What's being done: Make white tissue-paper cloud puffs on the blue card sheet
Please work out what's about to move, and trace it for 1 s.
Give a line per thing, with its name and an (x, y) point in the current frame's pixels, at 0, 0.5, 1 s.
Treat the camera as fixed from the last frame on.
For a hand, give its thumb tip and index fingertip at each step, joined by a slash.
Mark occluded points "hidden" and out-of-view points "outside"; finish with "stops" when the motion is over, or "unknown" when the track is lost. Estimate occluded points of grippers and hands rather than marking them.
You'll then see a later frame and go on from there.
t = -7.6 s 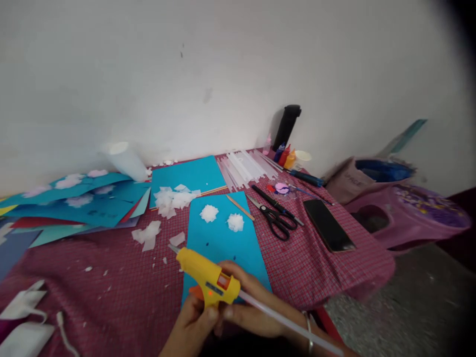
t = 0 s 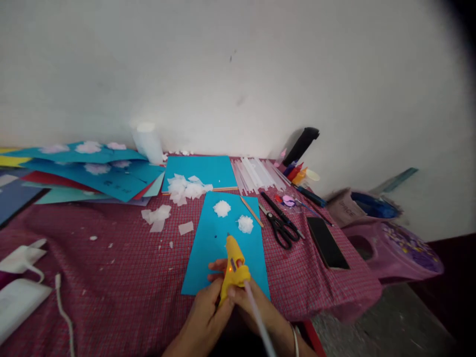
yellow hot glue gun: (234, 265) (204, 268) (203, 268)
left hand: (236, 289)/(238, 291) (152, 314)/(168, 325) (181, 298)/(177, 325)
right hand: (229, 287)/(220, 264) (196, 299)/(200, 272) (204, 276)/(195, 289)

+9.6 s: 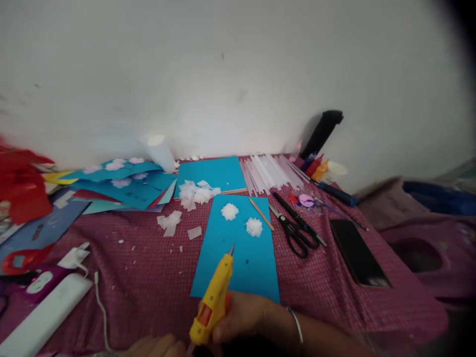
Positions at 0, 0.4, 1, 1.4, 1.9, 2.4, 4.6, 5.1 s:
yellow hot glue gun: (213, 300) (219, 286) (250, 258) (248, 245) (244, 233) (256, 255) hidden (68, 235)
right hand: (217, 345)/(206, 343) (210, 332)/(208, 307) (266, 274)/(268, 294) (265, 256)/(267, 276) (261, 244)/(262, 262) (274, 270)/(275, 292) unknown

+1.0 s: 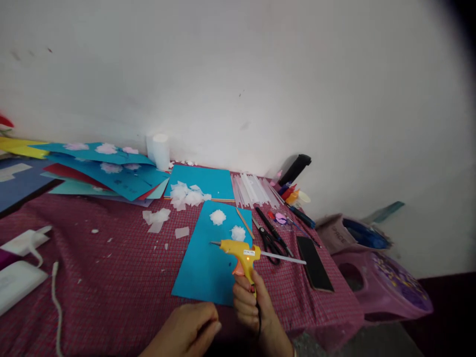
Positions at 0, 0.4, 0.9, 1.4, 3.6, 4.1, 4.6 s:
yellow hot glue gun: (243, 253) (239, 244) (236, 234) (249, 250) hidden (40, 210) (40, 210)
small white tissue-paper rectangle: (181, 232) (181, 232) (181, 232) (181, 232) (181, 232) (181, 232) (191, 227)
left hand: (216, 321)/(210, 337) (200, 298)/(211, 280) stops
right hand: (253, 270)/(249, 291) (250, 258)/(249, 275) (247, 248)/(247, 263) (259, 267)/(257, 287) unknown

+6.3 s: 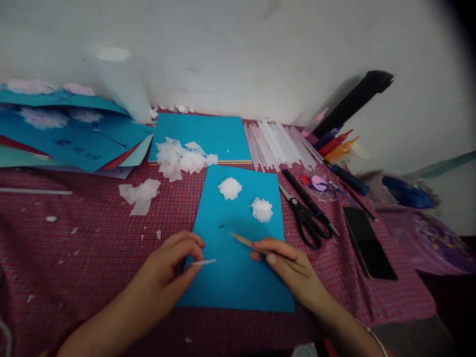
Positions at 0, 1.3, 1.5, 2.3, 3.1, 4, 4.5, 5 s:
flat wooden stick: (268, 254) (269, 224) (270, 221) (289, 213) (272, 210) (261, 210) (257, 212) (267, 210)
small white tissue-paper rectangle: (203, 262) (241, 228) (244, 227) (227, 220) (228, 221) (227, 224) (226, 227) (225, 228)
left hand: (201, 263)/(200, 271) (226, 224)/(223, 231) (231, 234)/(243, 236) (223, 228)/(218, 232) stops
right hand: (267, 256)/(256, 247) (246, 226)/(254, 226) (247, 224)/(255, 225) (271, 207)/(261, 206) (259, 209)/(250, 218) (249, 210)/(242, 220) (246, 212)/(239, 223) (257, 207)/(251, 220)

